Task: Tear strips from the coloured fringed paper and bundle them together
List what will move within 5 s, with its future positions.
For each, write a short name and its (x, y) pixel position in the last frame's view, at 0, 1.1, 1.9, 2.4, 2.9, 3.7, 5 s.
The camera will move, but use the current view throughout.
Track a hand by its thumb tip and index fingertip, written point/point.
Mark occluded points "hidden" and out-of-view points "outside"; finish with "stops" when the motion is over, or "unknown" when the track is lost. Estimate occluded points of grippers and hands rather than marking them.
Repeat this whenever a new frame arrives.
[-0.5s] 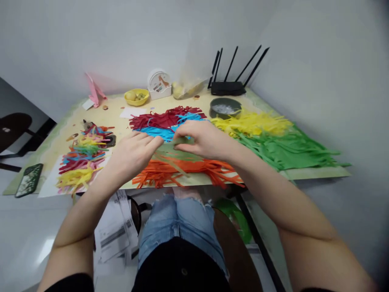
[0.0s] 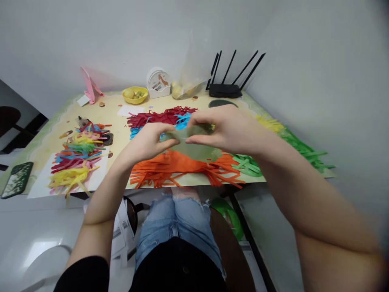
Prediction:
light green fringed paper sheet: (190, 146) (183, 144) (176, 142) (175, 143) (176, 144) (181, 146) (179, 148)
left hand: (179, 143)/(178, 137) (175, 144)/(172, 145) (164, 144)/(156, 146) (170, 147)/(157, 151) (167, 145)/(161, 152) (166, 147)/(171, 145) (166, 149)/(171, 149)
right hand: (187, 140)/(194, 137) (200, 146)/(200, 142) (197, 143)/(198, 143) (178, 148)/(182, 147) (182, 147)/(184, 146) (195, 145)/(194, 142) (193, 147)/(190, 147)

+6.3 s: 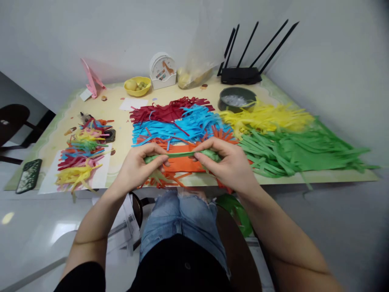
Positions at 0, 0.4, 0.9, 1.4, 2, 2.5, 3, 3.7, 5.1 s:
light green fringed paper sheet: (181, 155) (179, 152) (176, 158) (182, 152) (184, 145) (168, 118) (159, 115) (164, 116) (166, 120)
left hand: (171, 157)/(168, 160) (165, 157)/(169, 154) (165, 158)/(167, 163) (168, 150)/(171, 153) (168, 137)/(174, 133) (156, 99)/(159, 102) (162, 90)/(157, 98) (170, 97)/(166, 104) (175, 110)/(173, 110)
right hand: (194, 154)/(193, 155) (194, 154)/(190, 153) (198, 158)/(188, 164) (197, 155)/(185, 152) (173, 137)/(173, 140) (175, 105)/(169, 105) (227, 101)/(231, 97) (236, 88)/(233, 89) (174, 103)/(176, 108)

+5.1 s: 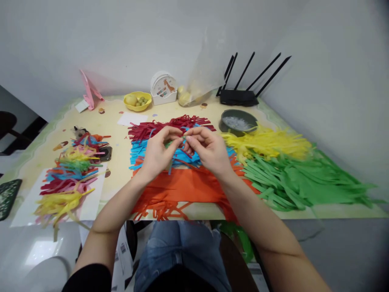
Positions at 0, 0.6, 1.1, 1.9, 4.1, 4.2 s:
light green fringed paper sheet: (173, 150) (159, 191) (129, 263) (51, 218) hidden hidden
left hand: (183, 139)/(182, 139) (181, 174)/(172, 168) (155, 228)/(153, 222) (87, 203)/(91, 197) (220, 253)/(213, 250) (223, 254)/(215, 250)
right hand: (186, 137)/(185, 137) (175, 170)/(173, 169) (162, 213)/(162, 214) (178, 245)/(176, 242) (283, 241)/(279, 240) (286, 241)/(281, 240)

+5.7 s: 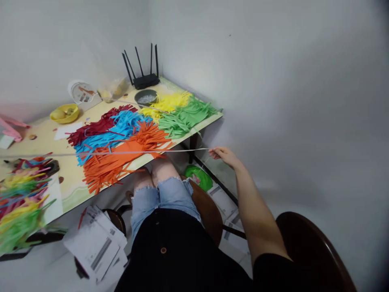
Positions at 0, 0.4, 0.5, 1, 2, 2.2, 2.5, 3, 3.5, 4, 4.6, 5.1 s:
thin white ribbon: (152, 152) (160, 211) (168, 208) (159, 185) (121, 122) (120, 118) (117, 119) (110, 126) (104, 147) (109, 151) (109, 162) (102, 181)
right hand: (209, 147)/(208, 154) (201, 147)/(200, 151) (197, 145)/(198, 149) (134, 167)/(146, 169) (141, 105)/(143, 103) (145, 108)/(146, 105) (144, 102)/(147, 101) (106, 126)/(111, 128) (109, 146)/(109, 149) (109, 142)/(114, 146) (109, 160)/(111, 164) (97, 169)/(100, 171)

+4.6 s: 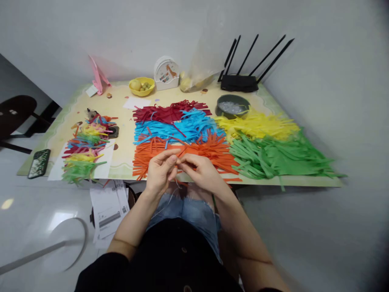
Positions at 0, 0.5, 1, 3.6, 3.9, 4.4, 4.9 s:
light green fringed paper sheet: (79, 170) (79, 170) (72, 173) (5, 188) (78, 162) (176, 155) (181, 159)
thin white ribbon: (178, 169) (159, 181) (160, 177) hidden (132, 151) (196, 136) (199, 132)
bunch of multicoloured paper tassels: (81, 152) (81, 152) (82, 158) outside (109, 150) (180, 151) (181, 152)
left hand: (179, 157)/(178, 151) (159, 171)/(163, 173) (95, 167)/(97, 154) outside (103, 129)/(104, 125) (197, 130)/(183, 139) (200, 132)/(191, 136)
right hand: (177, 164)/(175, 167) (161, 167)/(162, 168) (159, 165)/(163, 168) unknown

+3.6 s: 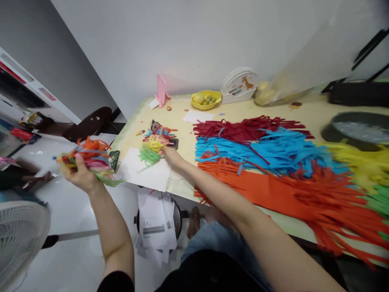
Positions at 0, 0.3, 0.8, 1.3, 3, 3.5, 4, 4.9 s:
light green fringed paper sheet: (105, 178) (181, 177) outside outside (328, 224) (232, 185) (284, 219) (347, 207)
thin white ribbon: hidden (209, 167) (382, 180) outside hidden hidden hidden (324, 172)
bunch of multicoloured paper tassels: (90, 160) (190, 161) outside outside (347, 199) (252, 168) (296, 193) (358, 190)
left hand: (85, 151)/(83, 150) (199, 142)/(191, 136) outside/(327, 174) outside/(341, 171) (319, 169)/(301, 172) (257, 146)/(259, 148) (298, 164)/(277, 163) (324, 159)/(297, 153)

